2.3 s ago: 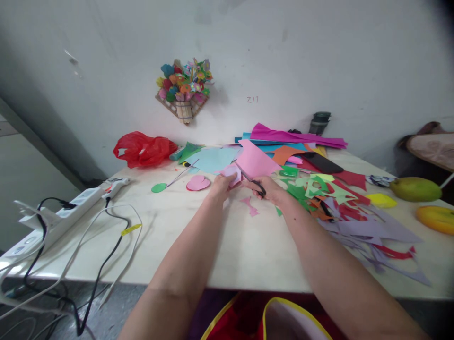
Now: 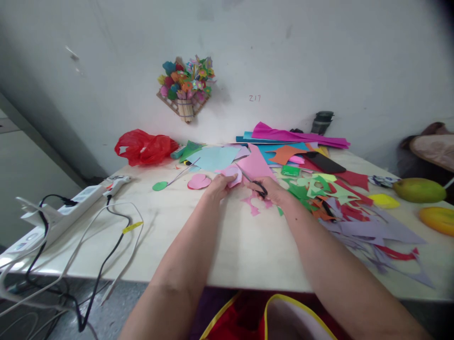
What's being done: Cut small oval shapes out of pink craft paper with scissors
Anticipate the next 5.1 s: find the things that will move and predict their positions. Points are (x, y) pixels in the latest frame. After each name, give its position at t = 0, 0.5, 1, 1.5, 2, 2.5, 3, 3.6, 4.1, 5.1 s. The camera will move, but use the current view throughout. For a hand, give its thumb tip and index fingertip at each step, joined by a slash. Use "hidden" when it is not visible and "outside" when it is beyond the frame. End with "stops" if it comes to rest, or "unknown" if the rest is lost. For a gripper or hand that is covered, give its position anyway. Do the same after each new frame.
black-handled scissors: (254, 183) (254, 183) (253, 183) (255, 184) (255, 184) (251, 183) (251, 180) (256, 176) (255, 171) (255, 177)
large pink paper sheet: (255, 165) (255, 165) (253, 165) (252, 166) (252, 167) (251, 168) (249, 174) (260, 195) stops
small pale pink oval paper piece: (233, 175) (234, 175) (234, 175) (232, 176) (233, 177) (233, 176) (232, 176) (241, 182) (243, 179) (235, 170)
left hand: (239, 176)/(237, 175) (239, 176)/(238, 174) (238, 177)/(236, 174) (236, 177)/(235, 174) (236, 178)/(236, 174) (237, 178)/(237, 174) (237, 177)/(234, 175) (247, 187)/(245, 187) (249, 183)/(247, 182) (240, 169)/(239, 170)
right hand: (244, 186)/(252, 189) (244, 186)/(252, 189) (243, 187)/(254, 189) (245, 188)/(254, 190) (244, 188)/(254, 190) (240, 184)/(248, 189) (239, 182)/(249, 184) (249, 182)/(251, 173) (251, 178)/(252, 171) (246, 177)/(251, 182)

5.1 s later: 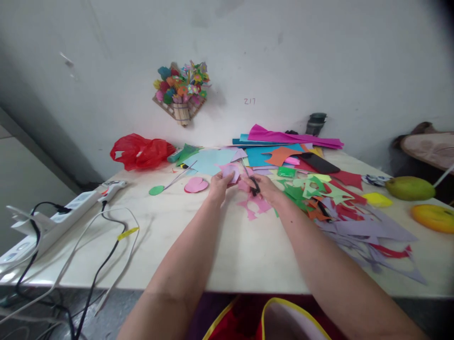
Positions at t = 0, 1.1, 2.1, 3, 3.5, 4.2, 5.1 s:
right hand: (241, 179)/(247, 185) (239, 185)/(244, 189) (240, 186)/(243, 188) (241, 186)/(244, 188) (242, 185)/(246, 190) (242, 187)/(248, 191) (244, 188)/(254, 192)

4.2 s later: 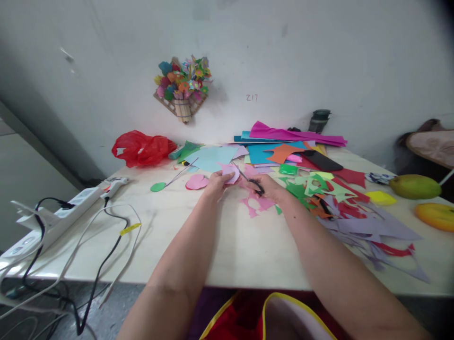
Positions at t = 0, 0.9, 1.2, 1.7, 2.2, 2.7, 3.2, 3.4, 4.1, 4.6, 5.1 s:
black-handled scissors: (250, 181) (252, 183) (253, 183) (253, 183) (253, 183) (254, 184) (255, 186) (255, 186) (255, 186) (257, 186) (263, 187)
left hand: (236, 173)/(235, 173) (236, 175)/(236, 174) (237, 176)/(238, 177) (238, 177)/(237, 177) (239, 178)/(236, 178) (237, 179)/(237, 179) stops
right hand: (243, 184)/(250, 188) (245, 185)/(256, 189) (246, 184)/(252, 190) (245, 185)/(252, 190) (245, 185)/(256, 190) (248, 189)/(257, 191) (251, 188)/(262, 190) (250, 188)/(262, 190) (249, 189)/(259, 191) (252, 190)/(262, 192) (259, 191)/(264, 195)

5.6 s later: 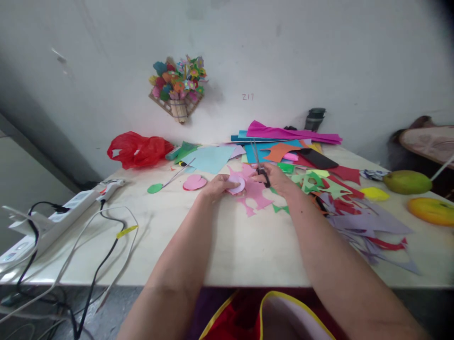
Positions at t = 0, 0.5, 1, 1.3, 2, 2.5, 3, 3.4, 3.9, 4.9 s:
black-handled scissors: (259, 169) (251, 174) (252, 171) (254, 169) (257, 168) (251, 180) (253, 185) (252, 185) (249, 181) (248, 181)
small pale pink oval paper piece: (236, 183) (242, 186) (240, 180) (239, 176) (232, 172) (224, 170) (223, 171) (223, 171) (228, 172) (231, 173)
left hand: (241, 185)/(242, 187) (248, 191)/(247, 192) (245, 183)/(244, 182) (244, 179)/(244, 175) (238, 173)/(236, 172) (229, 170)/(227, 170) (227, 169)/(226, 170) (227, 170)/(227, 170) (233, 171)/(233, 172) (236, 172)/(235, 172)
right hand: (252, 179)/(254, 169) (247, 185)/(247, 175) (245, 178)/(247, 169) (245, 175)/(249, 167) (247, 172)/(253, 168) (246, 181)/(252, 189) (247, 186)/(255, 195) (246, 185)/(252, 193) (242, 182)/(248, 190) (240, 179)/(245, 187)

